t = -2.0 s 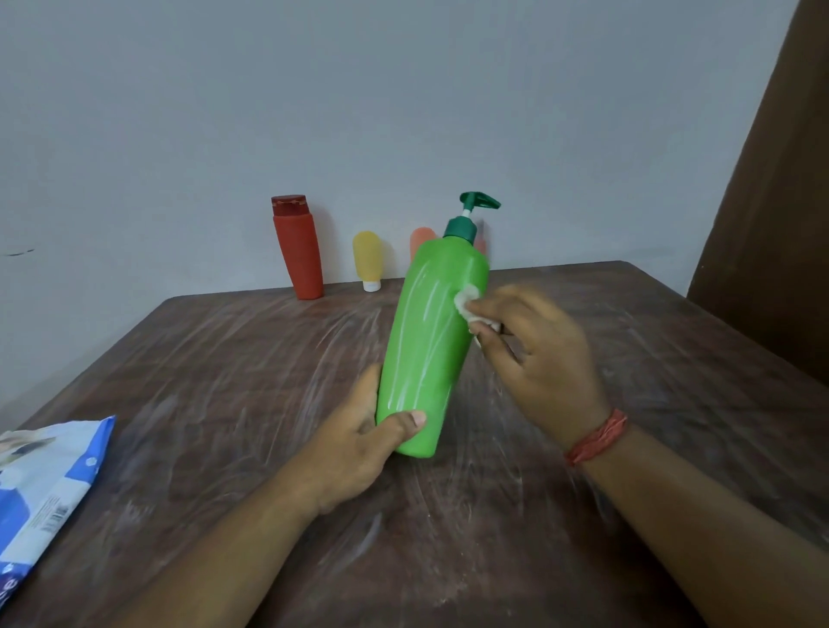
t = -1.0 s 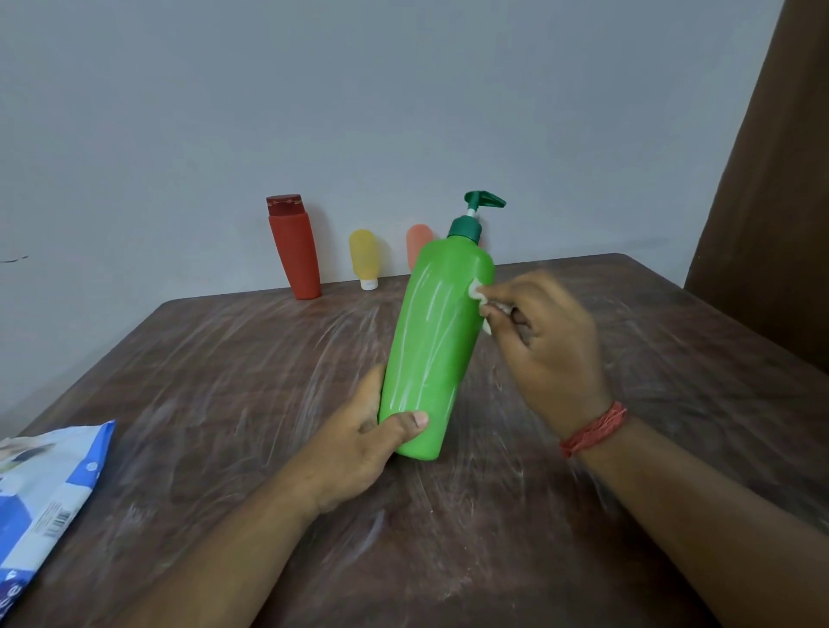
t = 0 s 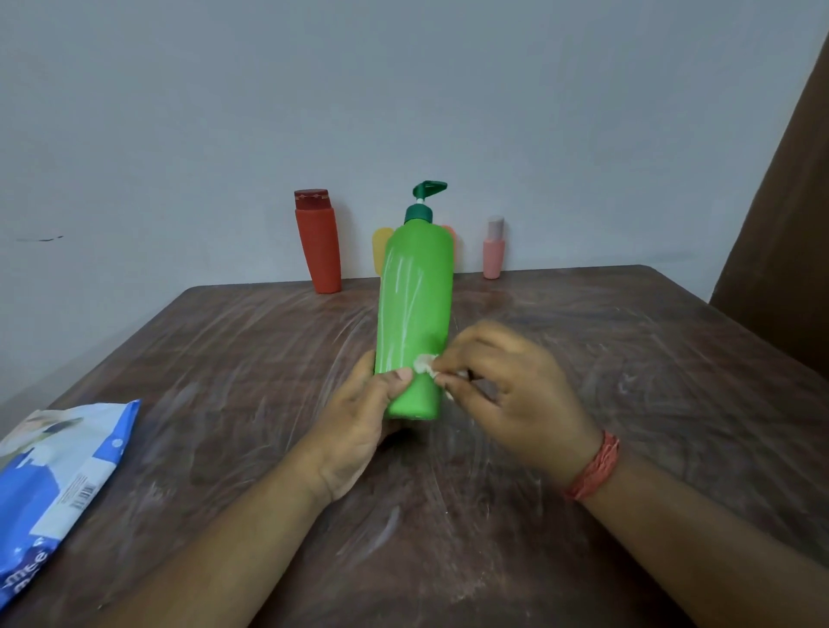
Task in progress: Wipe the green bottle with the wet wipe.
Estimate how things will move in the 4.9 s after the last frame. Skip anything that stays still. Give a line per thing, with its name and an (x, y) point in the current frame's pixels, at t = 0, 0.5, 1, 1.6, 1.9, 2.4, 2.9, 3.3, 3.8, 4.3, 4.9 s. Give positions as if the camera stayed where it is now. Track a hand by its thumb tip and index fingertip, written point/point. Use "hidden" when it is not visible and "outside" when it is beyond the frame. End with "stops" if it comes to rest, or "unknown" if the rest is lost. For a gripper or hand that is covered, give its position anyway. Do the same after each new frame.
green pump bottle: (414, 311) (421, 316) (422, 319) (449, 328) (495, 351) (486, 336) (492, 351) (485, 348) (481, 342) (470, 337) (454, 328)
white wet wipe: (426, 366) (426, 365) (427, 360) (471, 317) (557, 263) (512, 276) (505, 279) (494, 287) (469, 309) (460, 321) (476, 315)
left hand: (412, 375)/(422, 349) (408, 369)/(426, 359) (409, 368)/(425, 361) (434, 396)/(434, 354) (470, 432)/(467, 384) (470, 430)/(451, 386) (476, 434)/(455, 388) (476, 430)/(450, 386) (470, 423)/(445, 381) (463, 419)/(437, 375) (449, 401)/(430, 375)
right hand: (443, 371)/(440, 363) (443, 372)/(440, 366) (446, 368)/(441, 361) (480, 326)/(482, 325) (570, 270)/(564, 264) (530, 292)/(525, 279) (533, 294)/(521, 283) (520, 301)/(506, 286) (502, 336)/(477, 307) (502, 337)/(475, 317) (492, 336)/(480, 320)

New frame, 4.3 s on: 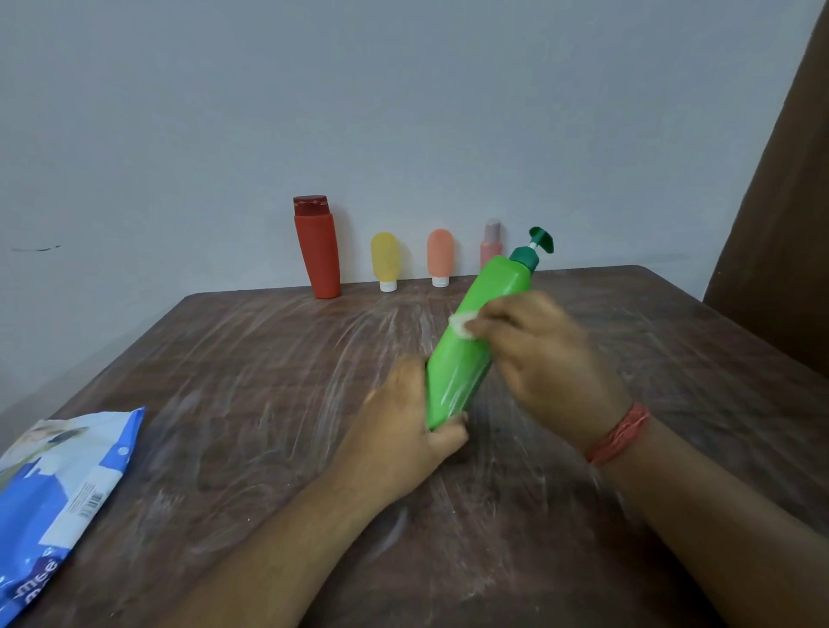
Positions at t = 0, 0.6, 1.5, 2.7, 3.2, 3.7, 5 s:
green pump bottle: (471, 339) (456, 330) (429, 318) (483, 344) (477, 323) (464, 309) (393, 329)
white wet wipe: (461, 324) (477, 317) (441, 355) (510, 281) (429, 362) (410, 370) (384, 438)
left hand: (467, 420)/(440, 377) (453, 402)/(433, 377) (405, 368)/(428, 360) (473, 424)/(461, 369) (457, 422)/(448, 370) (455, 419)/(438, 357) (370, 333)/(425, 349)
right hand: (503, 339)/(476, 319) (493, 338)/(481, 322) (456, 366)/(444, 353) (535, 299)/(518, 279) (469, 373)/(439, 356) (450, 380)/(418, 363) (412, 428)/(386, 428)

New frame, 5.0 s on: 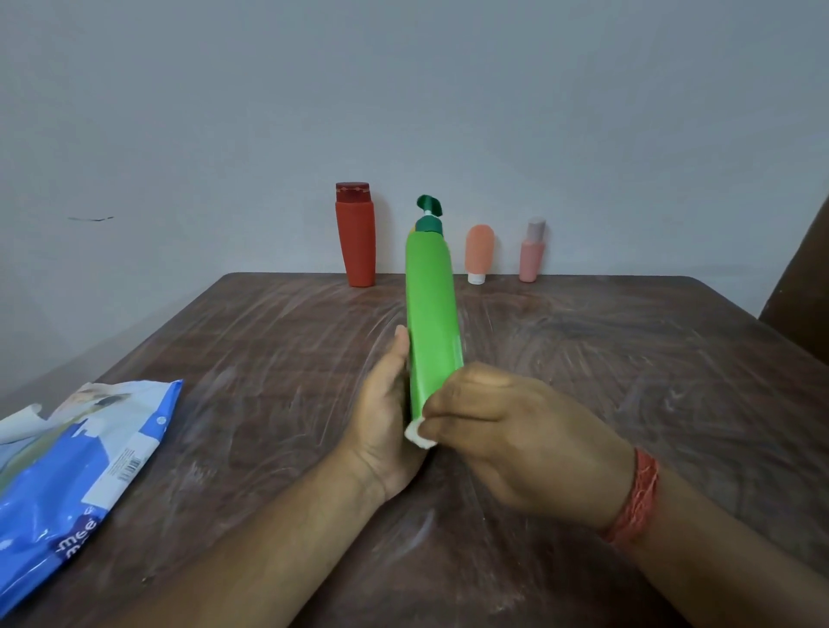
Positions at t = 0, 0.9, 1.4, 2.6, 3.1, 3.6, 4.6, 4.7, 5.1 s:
green pump bottle: (433, 324) (408, 321) (413, 322) (445, 332) (460, 345) (468, 349) (441, 327) (449, 328) (481, 332)
white wet wipe: (418, 435) (425, 397) (442, 383) (435, 411) (479, 341) (516, 324) (412, 418) (414, 418) (449, 366)
left hand: (409, 326)/(464, 347) (369, 328)/(448, 340) (375, 331)/(448, 337) (397, 334)/(471, 352) (416, 334)/(490, 361) (426, 339)/(495, 373) (376, 310)/(448, 335) (381, 313)/(455, 347) (415, 332)/(476, 372)
right hand: (449, 429)/(421, 425) (456, 398)/(436, 391) (464, 386)/(448, 380) (458, 406)/(439, 400) (503, 350)/(485, 338) (534, 331)/(518, 318) (426, 423)/(419, 420) (427, 421)/(417, 416) (471, 372)/(458, 366)

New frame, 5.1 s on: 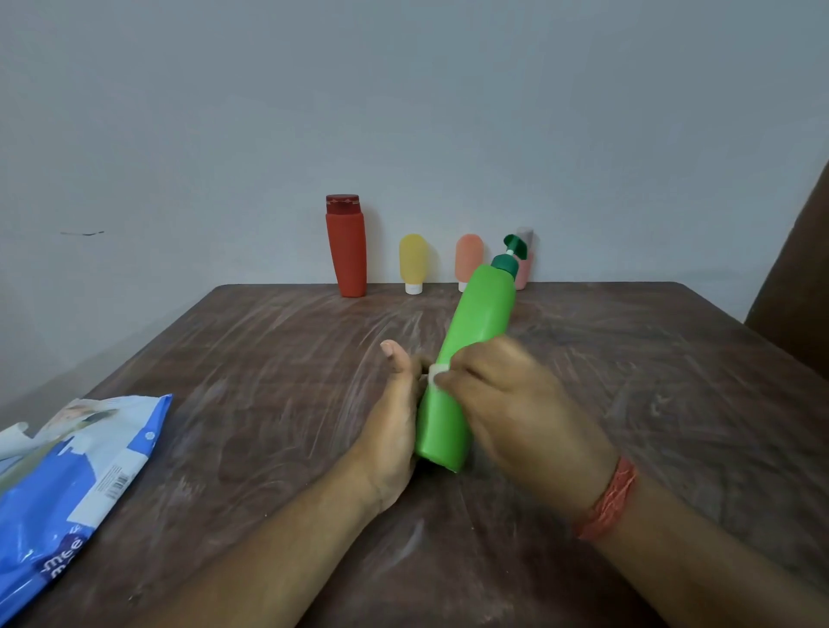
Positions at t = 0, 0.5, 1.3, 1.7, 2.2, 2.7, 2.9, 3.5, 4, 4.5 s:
green pump bottle: (466, 342) (485, 373) (476, 343) (425, 338) (397, 331) (467, 368) (486, 382) (500, 390) (503, 399) (379, 340)
white wet wipe: (435, 375) (481, 317) (422, 388) (393, 439) (445, 397) (530, 332) (567, 311) (580, 280) (521, 318) (385, 376)
left hand: (401, 343)/(463, 380) (424, 343)/(478, 384) (407, 341)/(464, 382) (357, 325)/(456, 363) (351, 330)/(433, 343) (434, 350)/(498, 392) (449, 357)/(505, 407) (472, 368)/(503, 395) (485, 371)/(503, 386) (338, 332)/(434, 361)
right hand: (457, 382)/(444, 376) (525, 338)/(489, 315) (459, 410)/(422, 390) (430, 443)/(397, 434) (445, 385)/(439, 386) (535, 325)/(526, 310) (563, 304)/(549, 286) (593, 285)/(587, 259) (545, 320)/(514, 302) (426, 429)/(383, 411)

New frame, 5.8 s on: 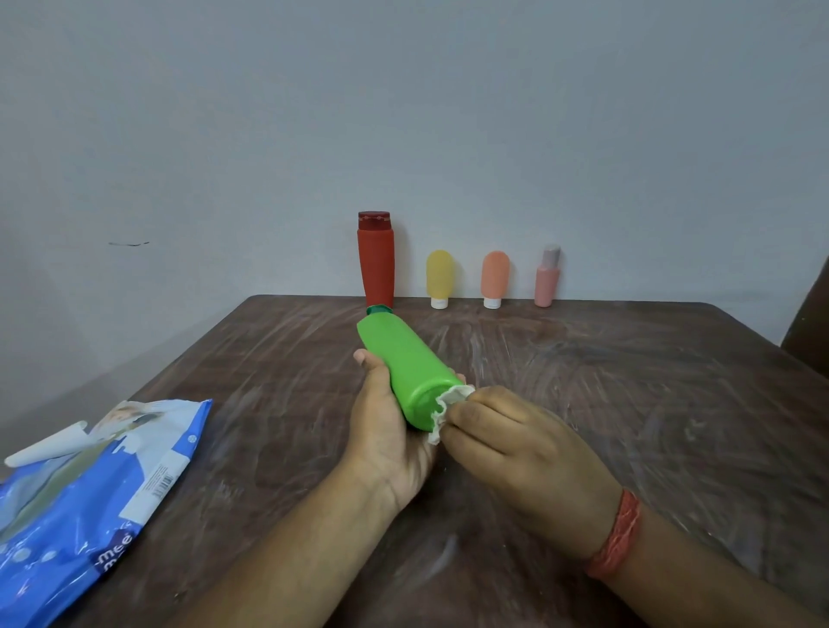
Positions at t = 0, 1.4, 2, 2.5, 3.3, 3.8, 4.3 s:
green pump bottle: (407, 365) (439, 331) (479, 337) (471, 335) (521, 358) stops
white wet wipe: (447, 405) (468, 424) (509, 381) (502, 383) (549, 321) (549, 313) (557, 298)
left hand: (369, 337)/(465, 376) (461, 354)/(427, 348) (478, 363)/(466, 361) (503, 394)/(463, 344) (551, 439)/(499, 354) stops
right hand: (453, 425)/(452, 430) (474, 406)/(468, 404) (512, 374)/(508, 357) (501, 389)/(501, 360) (564, 345)/(554, 321) (567, 349)/(553, 313) (597, 343)/(570, 294)

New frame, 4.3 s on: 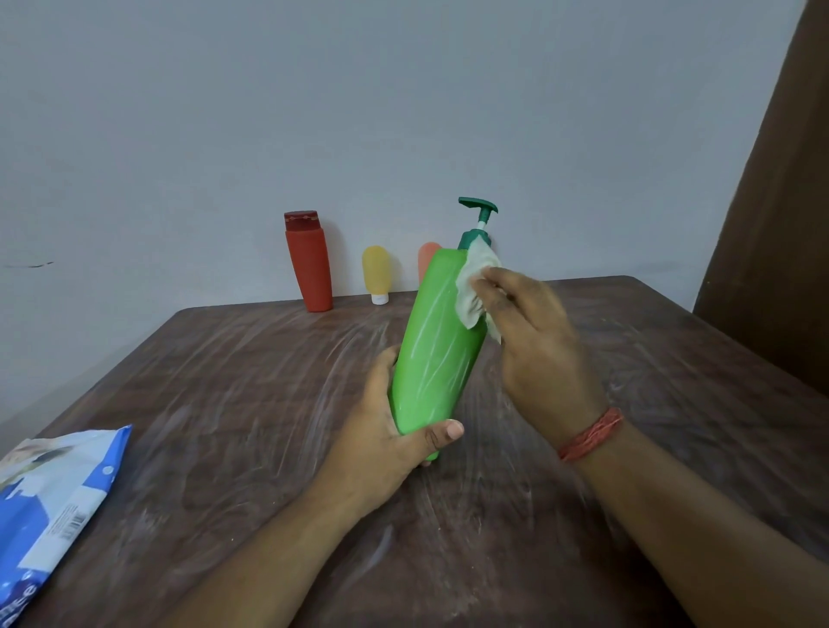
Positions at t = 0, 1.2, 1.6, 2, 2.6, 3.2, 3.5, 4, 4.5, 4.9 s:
green pump bottle: (439, 344) (471, 350) (469, 352) (457, 347) (469, 353) (453, 352) (447, 352) (448, 349) (428, 343) (404, 338)
white wet wipe: (474, 284) (506, 271) (501, 274) (482, 292) (487, 287) (457, 333) (453, 336) (494, 306) (471, 319) (427, 348)
left hand: (468, 419)/(417, 339) (481, 445)/(444, 350) (481, 446)/(444, 351) (477, 445)/(439, 352) (481, 452)/(442, 350) (476, 444)/(435, 351) (470, 437)/(430, 351) (464, 426)/(415, 344) (444, 407)/(410, 352) (415, 385)/(405, 356)
right hand: (515, 323)/(485, 279) (536, 302)/(518, 266) (541, 311)/(509, 265) (494, 322)/(485, 296) (512, 311)/(493, 282) (484, 342)/(454, 327) (484, 356)/(453, 331) (505, 327)/(497, 310) (481, 335)/(470, 309) (444, 369)/(429, 346)

